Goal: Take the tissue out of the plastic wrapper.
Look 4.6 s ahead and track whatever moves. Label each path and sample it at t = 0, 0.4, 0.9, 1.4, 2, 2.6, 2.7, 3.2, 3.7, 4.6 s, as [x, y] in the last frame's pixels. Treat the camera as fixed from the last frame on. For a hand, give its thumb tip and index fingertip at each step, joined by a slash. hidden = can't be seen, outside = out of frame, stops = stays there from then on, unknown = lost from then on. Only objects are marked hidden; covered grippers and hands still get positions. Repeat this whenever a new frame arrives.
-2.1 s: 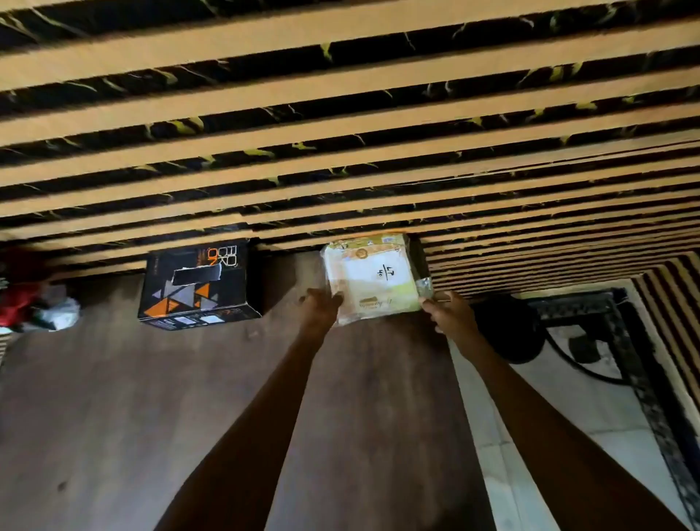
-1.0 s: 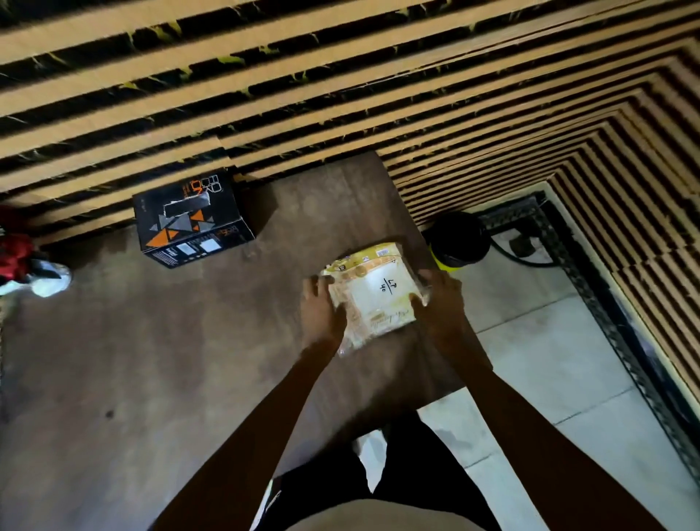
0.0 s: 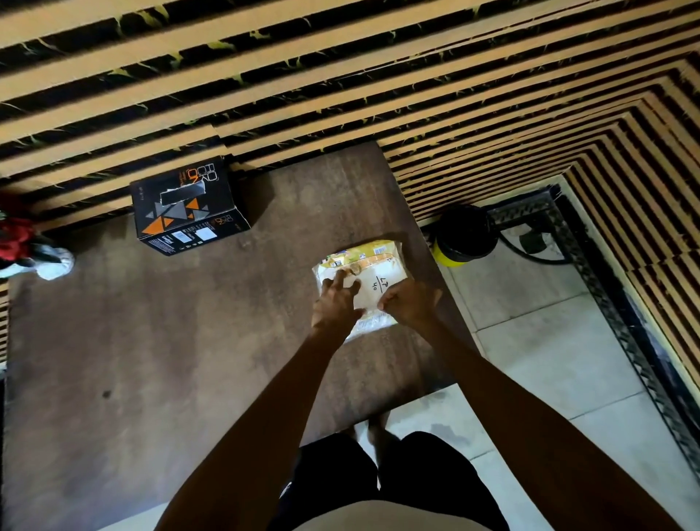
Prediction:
clear plastic wrapper with yellow edge: [364, 284] [362, 279] [367, 283] [375, 289] [380, 286] [379, 279] [378, 279] [385, 296] [386, 311] [353, 284]
stack of white tissues with orange border: [367, 286] [366, 282] [373, 289] [384, 293] [395, 292] [395, 285] [395, 284] [396, 299] [393, 311] [511, 253]
left hand: [362, 311]/[356, 280] [365, 307]/[356, 282] [386, 345]/[383, 333] [380, 318]/[376, 319] [387, 315]/[383, 316] [394, 310]/[394, 313] [393, 309]/[393, 312] [346, 286]/[326, 283] [326, 291]/[332, 296] [297, 292]/[297, 295]
right hand: [376, 303]/[387, 303] [394, 318]/[386, 312] [413, 326]/[413, 325] [435, 345]/[428, 333] [416, 331]/[412, 326] [391, 300]/[399, 303] [392, 296]/[395, 300] [396, 295]/[388, 295] [400, 321]/[396, 309] [523, 263]/[512, 256]

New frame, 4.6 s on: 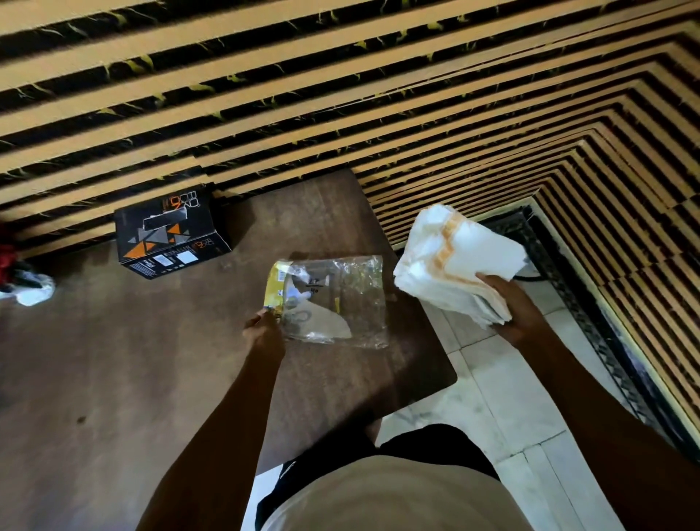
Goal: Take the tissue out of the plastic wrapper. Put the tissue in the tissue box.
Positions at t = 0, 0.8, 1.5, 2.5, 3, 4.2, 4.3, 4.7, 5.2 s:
clear plastic wrapper with yellow edge: [327, 301] [346, 289] [348, 270] [351, 276] stops
stack of white tissues with orange border: [456, 264] [368, 361] [367, 346] [376, 340] stops
black tissue box with orange triangles: [172, 231] [172, 231] [172, 231] [168, 233] [196, 333] [188, 367] [189, 366] [190, 368] [184, 371]
left hand: [274, 310]/[275, 314] [295, 326]/[296, 316] [299, 312]/[300, 294] [137, 253]/[138, 251] [158, 381]/[141, 365] [218, 405]/[208, 323] [218, 404]/[208, 322] [219, 404]/[214, 322] [235, 362]/[235, 334]
right hand: [479, 276]/[471, 270] [383, 353]/[392, 327] [382, 329]/[405, 315] [181, 235]/[210, 226] [229, 364]/[238, 340] [230, 352]/[235, 318] [233, 350]/[236, 313] [244, 340]/[255, 318] [294, 331]/[297, 320]

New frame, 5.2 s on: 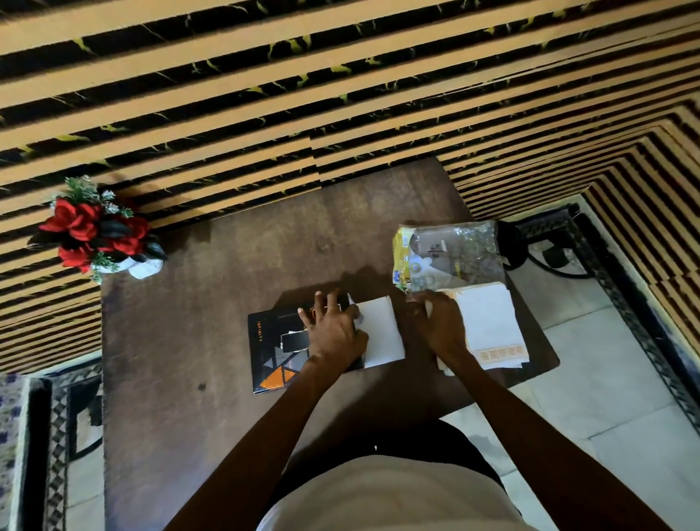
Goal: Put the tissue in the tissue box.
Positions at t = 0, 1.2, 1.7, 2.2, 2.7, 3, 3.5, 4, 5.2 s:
stack of white tissues with orange border: [487, 325] [481, 320] [404, 333] [392, 318] [398, 335] [393, 329] [386, 327] [379, 332] [375, 338]
left hand: [363, 335]/[357, 310] [376, 368]/[352, 292] [367, 374]/[355, 288] [361, 331]/[363, 329] [369, 338]/[363, 320] [370, 333]/[367, 336] [359, 337]/[359, 332] [358, 365]/[356, 325] [352, 374]/[346, 299]
right hand: [415, 308]/[415, 298] [504, 319]/[494, 297] [432, 330]/[422, 325] [413, 317]/[406, 304] [409, 329]/[405, 313] [408, 330]/[402, 311] [391, 329]/[388, 322] [386, 335]/[384, 322] [366, 339]/[362, 335]

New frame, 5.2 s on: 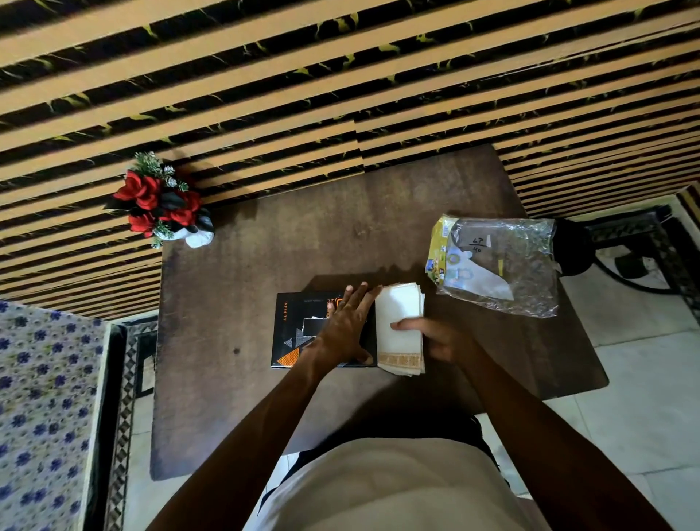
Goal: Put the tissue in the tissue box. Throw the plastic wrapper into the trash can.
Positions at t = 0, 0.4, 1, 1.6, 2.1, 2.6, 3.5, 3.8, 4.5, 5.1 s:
stack of white tissues with orange border: [398, 327] [394, 328] [378, 323] [374, 325] [318, 324] [318, 324] [326, 325] [327, 314] [313, 180] [317, 182]
black tissue box with orange triangles: [323, 328] [322, 328] [322, 327] [323, 327] [324, 326] [329, 327] [328, 328] [328, 317] [314, 190] [315, 193]
left hand: [371, 359]/[373, 285] [369, 359]/[369, 291] [369, 357]/[368, 287] [367, 358]/[367, 288] [380, 374]/[376, 293] [380, 351]/[381, 316] [303, 322]/[287, 320] [301, 320]/[288, 312] [285, 204]/[276, 187] [382, 234]/[382, 221]
right hand: [390, 327]/[387, 323] [388, 331]/[390, 319] [370, 333]/[375, 312] [369, 317]/[373, 309] [409, 322]/[415, 315] [408, 338]/[415, 326] [388, 318]/[396, 308] [372, 304]/[374, 298] [335, 193]/[350, 179] [415, 251]/[427, 245]

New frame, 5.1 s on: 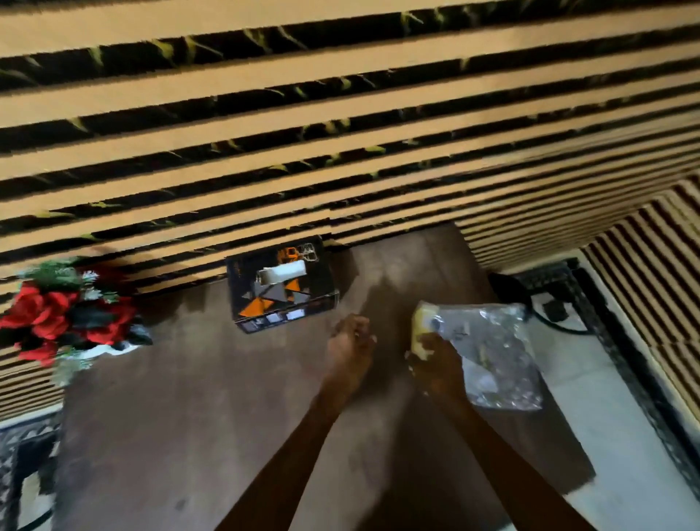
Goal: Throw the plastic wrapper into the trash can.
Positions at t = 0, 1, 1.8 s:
clear plastic wrapper with yellow edge: [481, 353] [538, 343] [534, 300]
left hand: [369, 340]/[365, 322] [573, 361]/[568, 336] [543, 294]/[543, 289]
right hand: [405, 356]/[414, 346] [597, 367]/[589, 328] [551, 293]/[547, 294]

